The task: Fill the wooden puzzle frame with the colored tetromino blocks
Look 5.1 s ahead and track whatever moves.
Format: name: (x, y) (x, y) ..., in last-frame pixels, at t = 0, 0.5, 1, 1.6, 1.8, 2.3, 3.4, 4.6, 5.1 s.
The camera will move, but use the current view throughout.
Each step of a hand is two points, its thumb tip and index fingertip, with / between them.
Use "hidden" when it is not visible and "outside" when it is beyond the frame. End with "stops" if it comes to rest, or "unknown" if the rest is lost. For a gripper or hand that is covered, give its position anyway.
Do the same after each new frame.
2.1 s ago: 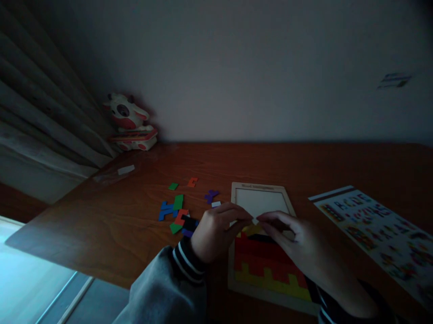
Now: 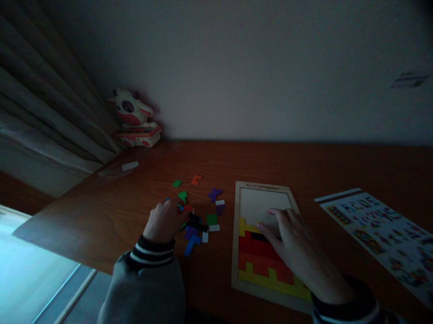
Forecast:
yellow puzzle block: (275, 234) (294, 239) stops
red-orange U-shaped block: (187, 211) (191, 210) (197, 208) (280, 225) (299, 220) (297, 225) (297, 227) (300, 231) (297, 233)
left hand: (188, 208)/(184, 209) (190, 207)/(186, 209) (193, 209)/(193, 203) (264, 232)/(265, 225) (257, 227)/(260, 221) (239, 216)/(246, 214) (241, 218)/(247, 216) stops
right hand: (262, 225)/(265, 216) (300, 232)/(319, 213) (318, 215)/(324, 207) (282, 227)/(278, 230) (306, 220)/(300, 214) (300, 222)/(299, 224) (294, 230)/(287, 222) (289, 231)/(290, 231) (281, 234)/(286, 218)

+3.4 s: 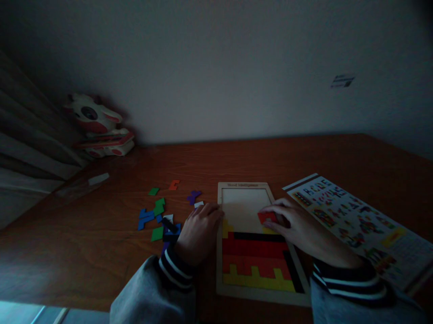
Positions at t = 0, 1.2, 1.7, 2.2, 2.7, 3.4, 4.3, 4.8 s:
orange U-shaped block: (175, 184) (175, 184) (175, 184) (175, 184) (175, 184) (177, 194) (182, 191) (182, 191)
green square block: (154, 191) (154, 191) (154, 191) (154, 191) (151, 193) hidden (169, 196) (169, 196)
left hand: (219, 217)/(225, 215) (218, 218)/(225, 215) (220, 218)/(225, 217) (202, 210)/(206, 206) (166, 200)/(165, 193) (190, 207)/(190, 197) (166, 257)/(147, 210) (200, 229)/(187, 195)
right hand: (266, 221)/(261, 214) (262, 222)/(264, 222) (255, 226)/(259, 210) (259, 221)/(259, 210) stops

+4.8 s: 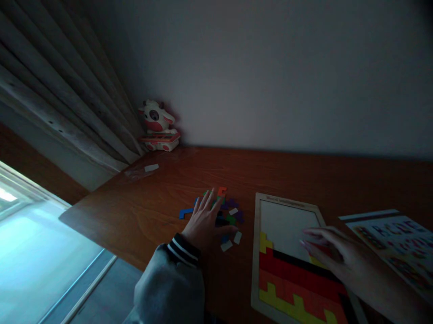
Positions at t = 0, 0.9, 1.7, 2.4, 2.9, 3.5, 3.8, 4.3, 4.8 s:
blue L-shaped block: hidden hidden (215, 238) (218, 225) (277, 246) (301, 240) (296, 249) (299, 253) (299, 253)
left hand: (236, 232)/(224, 197) (226, 231)/(234, 218) (216, 239)/(217, 234) (211, 236)/(217, 235) (266, 249)/(276, 241) (219, 206)/(219, 202) (226, 210)/(225, 208) (205, 204)/(205, 202) (189, 212)/(194, 208)

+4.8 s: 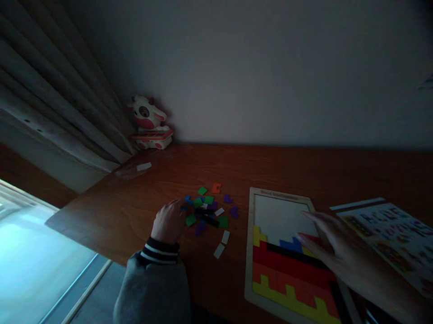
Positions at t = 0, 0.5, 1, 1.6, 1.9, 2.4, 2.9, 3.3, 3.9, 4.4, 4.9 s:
blue L-shaped block: hidden hidden (184, 213) (255, 222) (281, 233) (281, 229) (292, 219) (287, 221) (286, 222) (311, 218) (279, 234)
blue puzzle block: (187, 200) (187, 200) (187, 200) (187, 200) (187, 200) (187, 200) (189, 202) (190, 204) (192, 206) (203, 207) (254, 222)
left hand: (183, 210)/(188, 205) (188, 212)/(190, 206) (187, 214)/(188, 205) (252, 223)/(257, 221) (274, 237)/(279, 235) (269, 234)/(269, 229) (193, 203)/(198, 196) (199, 208)/(206, 201) (195, 209)/(198, 203) (202, 208)/(203, 202) (250, 225)/(252, 221)
right hand: (303, 236)/(303, 215) (302, 235)/(304, 215) (303, 235)/(304, 216) (299, 233)/(291, 220) (288, 237)/(280, 234) (295, 232)/(288, 232) (306, 228)/(303, 226) (302, 232)/(300, 227) (301, 232)/(299, 226) (326, 224)/(319, 218) (292, 233)/(284, 228)

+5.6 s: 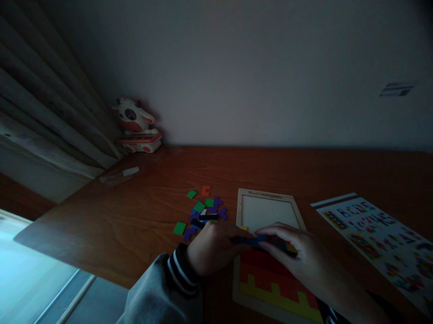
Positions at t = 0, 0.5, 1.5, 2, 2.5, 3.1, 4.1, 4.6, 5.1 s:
blue L-shaped block: (260, 239) (279, 229) (282, 226) (286, 221) (277, 222) (281, 211) (285, 217) (278, 221) (285, 223)
blue puzzle block: (249, 240) (266, 226) (272, 222) (280, 219) (269, 222) (249, 220) (244, 219) (247, 222) (254, 223)
left hand: (249, 248)/(258, 239) (202, 216)/(199, 196) (224, 226)/(230, 222) (224, 224)/(231, 220) (223, 224)/(230, 221) (240, 225)/(243, 223) (237, 220)/(244, 216) (239, 223)/(247, 219) (243, 228)/(246, 225)
right hand: (262, 242)/(255, 239) (280, 232)/(278, 229) (286, 230)/(284, 226) (296, 223)/(291, 224) (284, 225)/(279, 229) (289, 221)/(282, 219) (290, 220)/(287, 213) (279, 226)/(274, 219) (288, 226)/(282, 222)

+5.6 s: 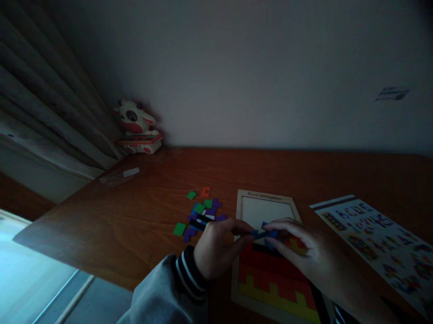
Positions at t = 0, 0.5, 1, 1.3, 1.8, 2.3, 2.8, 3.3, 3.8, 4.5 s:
blue L-shaped block: (270, 233) (271, 234) (261, 237) (219, 255) hidden hidden hidden (225, 256) stops
blue puzzle block: (258, 235) (259, 230) (251, 224) (212, 248) (205, 253) (208, 247) (211, 248) (215, 249) stops
green puzzle block: (199, 208) (199, 208) (199, 208) (200, 208) (200, 209) (203, 210) (244, 225) (260, 228) (258, 234) (254, 239)
left hand: (250, 238)/(254, 233) (234, 226)/(235, 220) (203, 211)/(205, 207) (201, 211)/(206, 206) (200, 212)/(204, 207) (206, 212)/(207, 207) (238, 239)/(241, 238) (223, 229)/(226, 228) (219, 229)/(220, 228) (191, 216)/(193, 216)
right hand: (270, 238)/(265, 232) (271, 236)/(269, 237) (262, 235)/(255, 225) (224, 257)/(213, 251) (220, 261)/(205, 251) (223, 254)/(210, 241) (247, 229)/(244, 216) (263, 224)/(263, 226) (259, 227)/(260, 230) (253, 230)/(257, 233)

